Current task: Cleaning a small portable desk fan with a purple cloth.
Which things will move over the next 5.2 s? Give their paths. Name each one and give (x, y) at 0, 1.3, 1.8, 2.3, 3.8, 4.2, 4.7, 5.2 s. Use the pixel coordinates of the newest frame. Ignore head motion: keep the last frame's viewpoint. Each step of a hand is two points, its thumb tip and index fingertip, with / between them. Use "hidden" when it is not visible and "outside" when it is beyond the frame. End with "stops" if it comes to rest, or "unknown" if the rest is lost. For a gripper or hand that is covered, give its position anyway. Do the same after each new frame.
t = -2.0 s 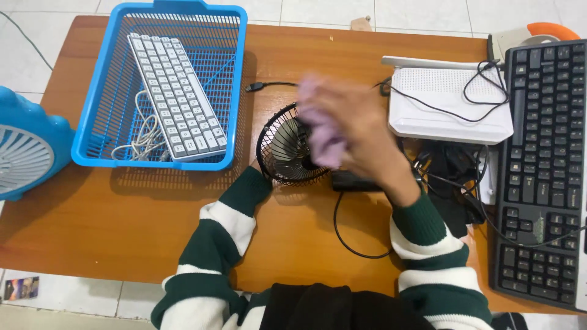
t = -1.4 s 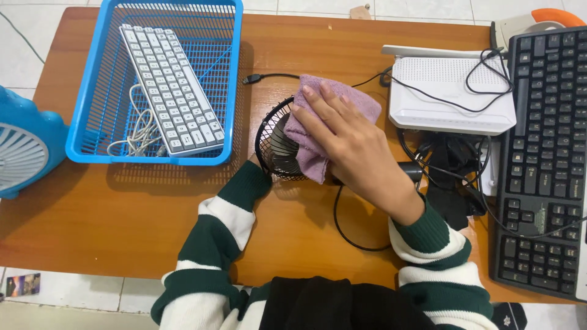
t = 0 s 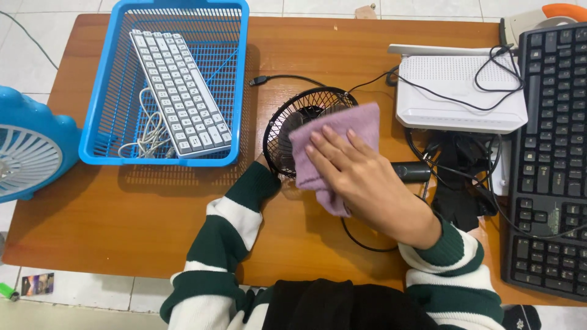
purple cloth: (334, 151) (277, 152) (312, 152) (289, 144) (322, 127) (323, 95) (328, 107) (377, 90)
left hand: (301, 106)/(319, 97) (240, 146)/(260, 134) (272, 123)/(293, 111) (281, 126)/(302, 113) (248, 148)/(263, 136) (252, 145)/(265, 133) (252, 141)/(265, 130) (283, 119)/(293, 109)
right hand: (324, 182)/(311, 142) (261, 178)/(246, 163) (307, 220)/(291, 191) (278, 185)/(265, 174) (307, 136)/(299, 115) (309, 120)/(300, 85) (313, 121)/(319, 90) (371, 91)/(383, 59)

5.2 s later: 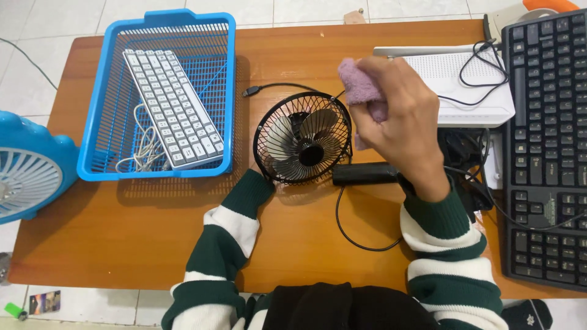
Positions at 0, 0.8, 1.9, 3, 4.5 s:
purple cloth: (362, 94) (365, 156) (367, 152) (365, 150) (355, 152)
left hand: (279, 126)/(289, 116) (283, 126)/(292, 118) (260, 145)/(270, 136) (284, 130)/(292, 123) (282, 128)/(291, 122)
right hand: (356, 96)/(365, 65) (359, 147)/(332, 103) (358, 138)/(336, 108) (356, 137)/(333, 108) (344, 141)/(328, 105)

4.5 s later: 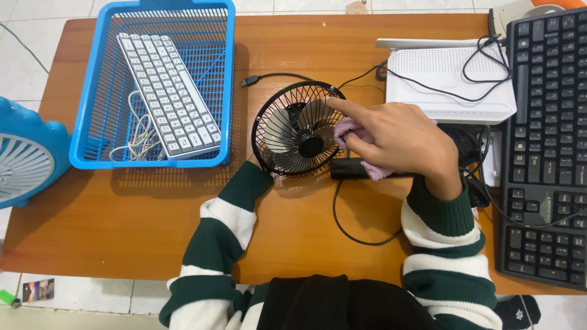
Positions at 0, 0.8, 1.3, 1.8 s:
right hand: (348, 135)/(333, 97) (338, 140)/(333, 97) (334, 142)/(334, 96) (335, 134)/(330, 91)

